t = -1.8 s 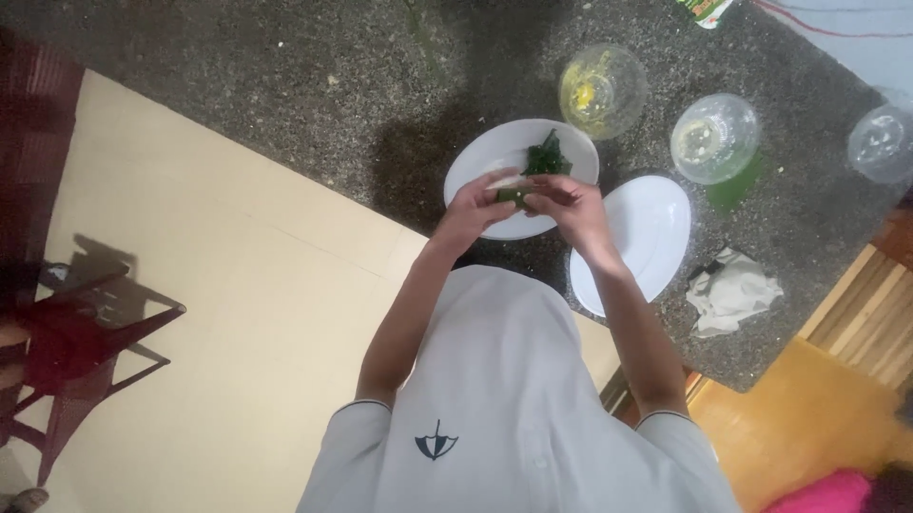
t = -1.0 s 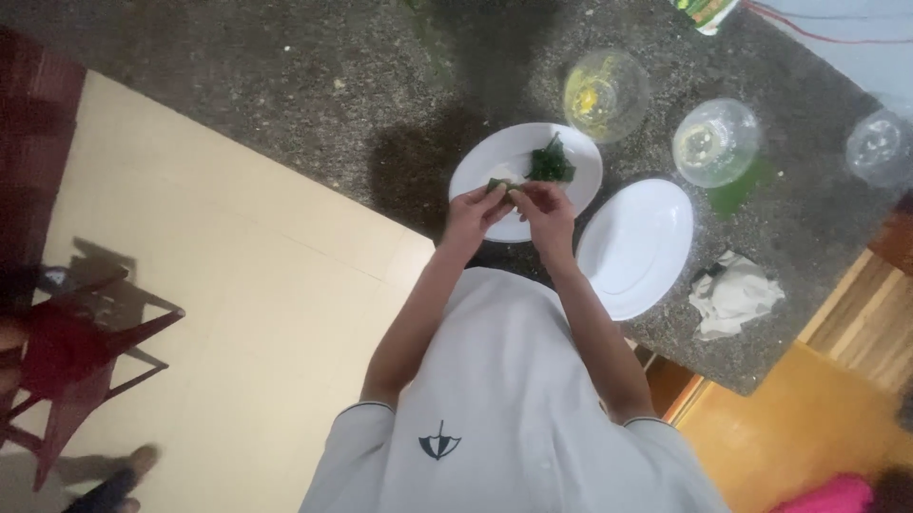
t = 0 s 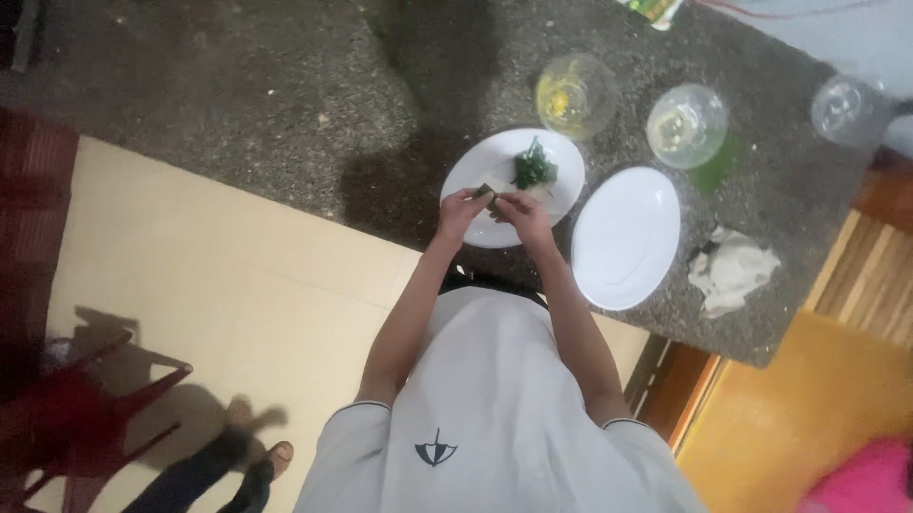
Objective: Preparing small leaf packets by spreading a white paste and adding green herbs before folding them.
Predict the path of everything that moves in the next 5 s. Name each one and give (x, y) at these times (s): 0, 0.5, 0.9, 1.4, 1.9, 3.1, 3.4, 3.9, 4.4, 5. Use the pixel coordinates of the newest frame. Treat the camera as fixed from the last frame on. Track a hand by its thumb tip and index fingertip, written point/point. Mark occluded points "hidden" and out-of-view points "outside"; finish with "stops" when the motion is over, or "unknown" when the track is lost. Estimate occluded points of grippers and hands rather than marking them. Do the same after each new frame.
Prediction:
folded green leaf packet: (486, 197) (511, 195) (523, 207) (475, 207) (506, 196) (487, 167) (478, 175) (455, 178) (429, 208) (496, 185)
long green leaf strip: (403, 55) (403, 55) (403, 55) (403, 55) (403, 55) (403, 55) (403, 55) (403, 55) (403, 43) (598, 174)
left hand: (492, 194)/(483, 191) (519, 197)/(516, 198) (539, 207)/(536, 216) (484, 205)/(486, 205) (510, 189)/(509, 187) (488, 162)/(479, 162) (478, 171)/(466, 170) (457, 170)/(446, 169) (425, 193)/(423, 192) (500, 174)/(499, 176)
right hand: (498, 202)/(498, 194) (520, 208)/(520, 209) (532, 214)/(530, 210) (523, 208)/(519, 209) (543, 205)/(542, 200) (515, 230)/(516, 221) (521, 223)/(517, 213) (500, 160)/(502, 167) (408, 95)/(409, 101) (582, 186)/(581, 184)

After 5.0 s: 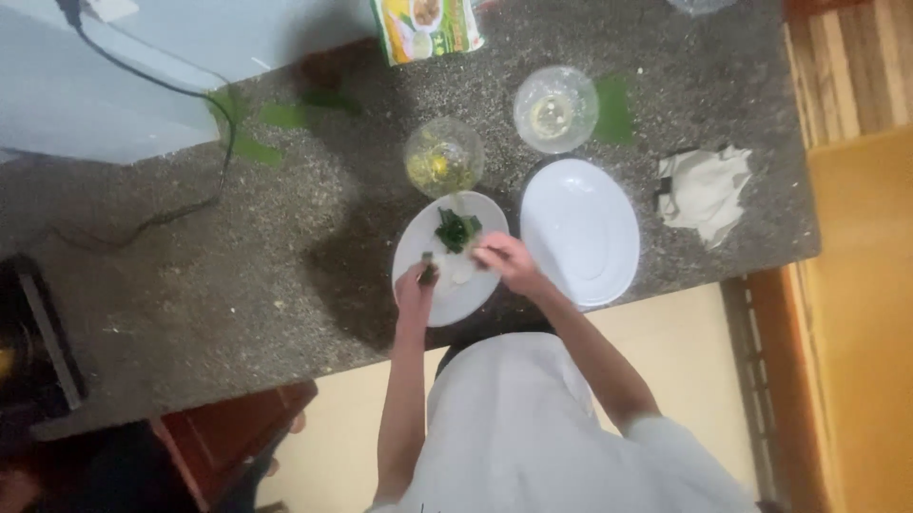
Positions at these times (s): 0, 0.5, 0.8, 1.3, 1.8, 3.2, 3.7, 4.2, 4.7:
folded green leaf packet: (428, 271) (568, 202) (569, 195) (597, 182) (628, 201) (628, 185) (555, 178) (421, 234) (441, 246)
long green leaf strip: (468, 245) (587, 225) (628, 192) (600, 215) (624, 242) (638, 194) (612, 186) (719, 193) hidden
left hand: (425, 260)/(426, 261) (579, 198)/(577, 200) (580, 194)/(578, 199) (613, 189)/(609, 194) (639, 215)/(632, 217) (632, 194)/(633, 194) (575, 175)/(570, 178) (412, 217)/(410, 214) (443, 239)/(439, 237)
right hand: (476, 248)/(474, 247) (603, 259)/(601, 264) (632, 245)/(632, 244) (625, 245)/(626, 241) (648, 197)/(652, 191) (645, 200)/(645, 204) (661, 189)/(657, 193) (736, 190)/(737, 198) (414, 175)/(410, 138)

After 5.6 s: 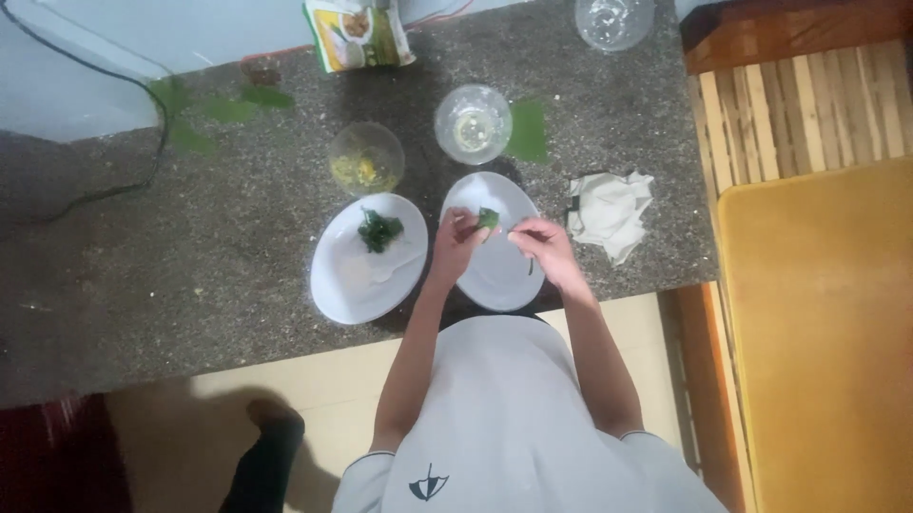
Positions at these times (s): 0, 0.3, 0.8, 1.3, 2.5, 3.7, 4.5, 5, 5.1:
folded green leaf packet: (488, 219) (521, 222) (531, 224) (524, 235) (536, 240) (526, 250) (514, 254) (507, 256) (508, 261)
thin green leaf tie: (529, 256) (517, 242) (518, 236) (518, 242) (520, 231) (501, 238) (509, 241) (507, 243) (508, 249)
left hand: (488, 231)/(476, 216) (518, 236)/(503, 214) (523, 236)/(523, 232) (520, 226)/(523, 230) (532, 241)/(529, 239) (516, 250)/(515, 246) (508, 245)/(510, 242) (504, 250)/(504, 248) (506, 255)/(507, 250)
right hand: (511, 233)/(515, 230) (519, 233)/(524, 234) (523, 226)/(538, 237) (522, 234)/(533, 243) (539, 231)/(534, 227) (537, 237)/(544, 237) (520, 251)/(531, 254) (511, 255)/(516, 255) (511, 260)/(516, 258)

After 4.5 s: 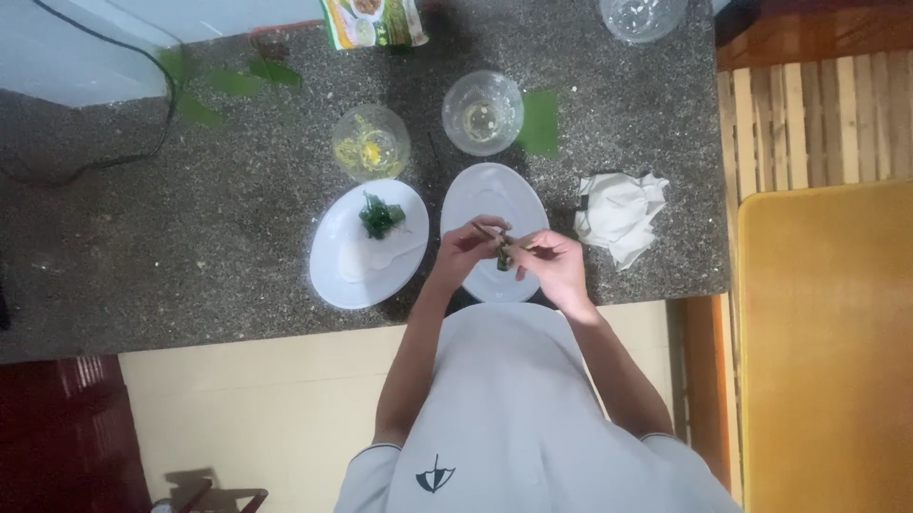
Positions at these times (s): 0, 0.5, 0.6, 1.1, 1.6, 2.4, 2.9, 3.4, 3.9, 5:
folded green leaf packet: (504, 255) (498, 255) (499, 261) (501, 269) (501, 240) (509, 219) (511, 227) (511, 232) stops
thin green leaf tie: (499, 241) (499, 242) (500, 248) (498, 247) (500, 230) (513, 225) (517, 230) (514, 234) (512, 235) (516, 242)
right hand: (510, 253)/(521, 256) (502, 255)/(507, 255) (502, 260)/(508, 258) (503, 264)/(505, 259) (504, 245)/(513, 246) (518, 217)/(519, 216) (526, 222)/(527, 218) (520, 237)/(516, 234) (518, 251)/(513, 229) (525, 241)/(519, 243)

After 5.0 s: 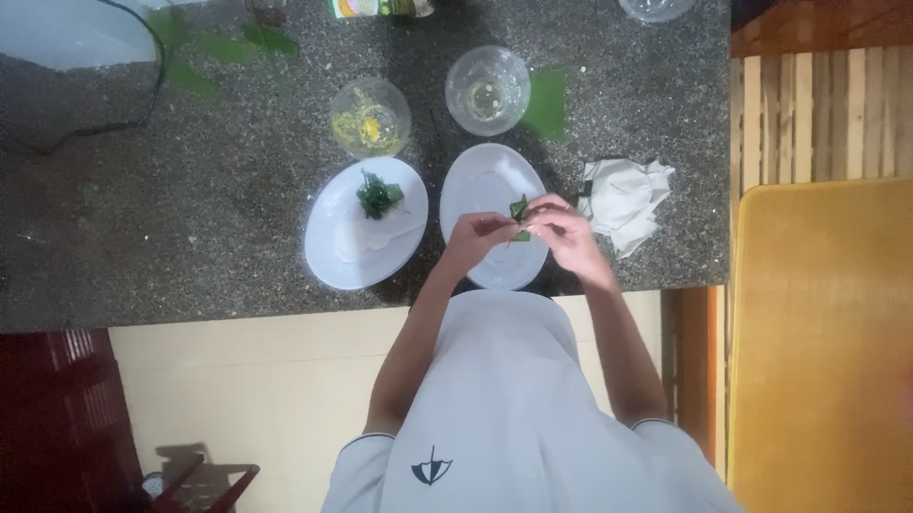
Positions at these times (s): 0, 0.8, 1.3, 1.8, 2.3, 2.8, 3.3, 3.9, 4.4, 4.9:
folded green leaf packet: (519, 218) (504, 217) (493, 211) (481, 195) (496, 206) (509, 220) (514, 227) (521, 234) (531, 237) (529, 237)
thin green leaf tie: (519, 225) (508, 216) (498, 211) (489, 200) (505, 214) (515, 232) (525, 243) (530, 250) stops
left hand: (518, 227)/(518, 232) (512, 211)/(509, 220) (483, 196)/(495, 206) (484, 199)/(483, 201) (492, 212)/(503, 218) (495, 218)/(513, 235) (525, 246)/(523, 237) (517, 248)/(522, 247) (530, 261)/(529, 246) (523, 251)/(526, 247)
right hand: (528, 224)/(522, 226) (514, 233)/(515, 228) (508, 217)/(507, 216) (496, 205)/(499, 204) (515, 227)/(519, 236) (523, 235)/(526, 245) (531, 241)/(533, 253) (543, 252)/(543, 263) (550, 244)/(550, 247) (547, 245)/(546, 247)

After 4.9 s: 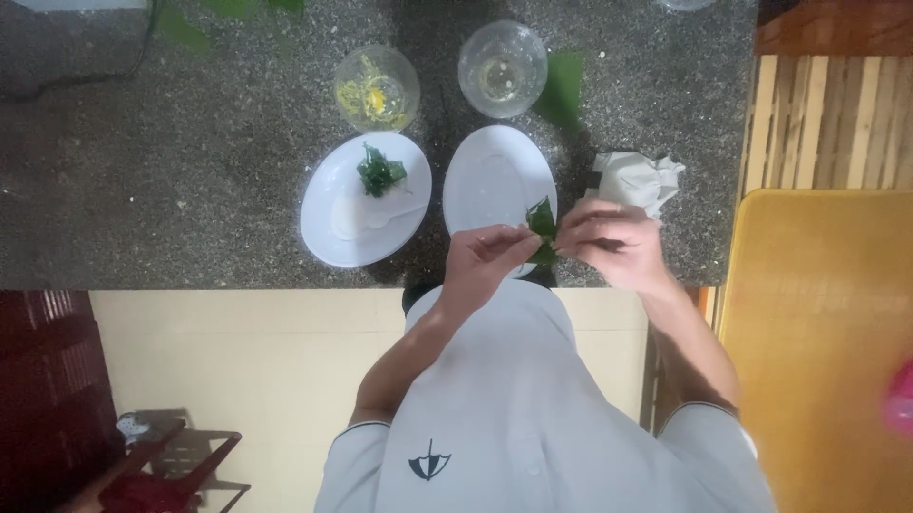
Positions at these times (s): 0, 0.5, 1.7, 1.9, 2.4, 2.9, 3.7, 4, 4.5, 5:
folded green leaf packet: (542, 231) (538, 226) (538, 223) (534, 224) (530, 225) (525, 238) (524, 235) (523, 234) (463, 212) (399, 229)
thin green leaf tie: (549, 244) (547, 242) (536, 233) (535, 234) (529, 233) (527, 242) (531, 244) (536, 244) hidden hidden
left hand: (535, 245)/(537, 240) (537, 247)/(541, 244) (525, 227)/(529, 231) (515, 217)/(523, 228) (519, 215)/(524, 233) (513, 215)/(516, 230) (498, 211)/(501, 217) (497, 210)/(503, 214) (441, 203)/(446, 211) (367, 218)/(384, 221)
right hand: (562, 241)/(560, 243) (552, 250)/(562, 250) (550, 241)/(544, 246) (542, 240)/(536, 248) (538, 259)/(531, 251) (538, 259)/(537, 256) (555, 264)/(548, 253) (551, 251)/(548, 249) (503, 205)/(489, 205) (398, 232)/(405, 231)

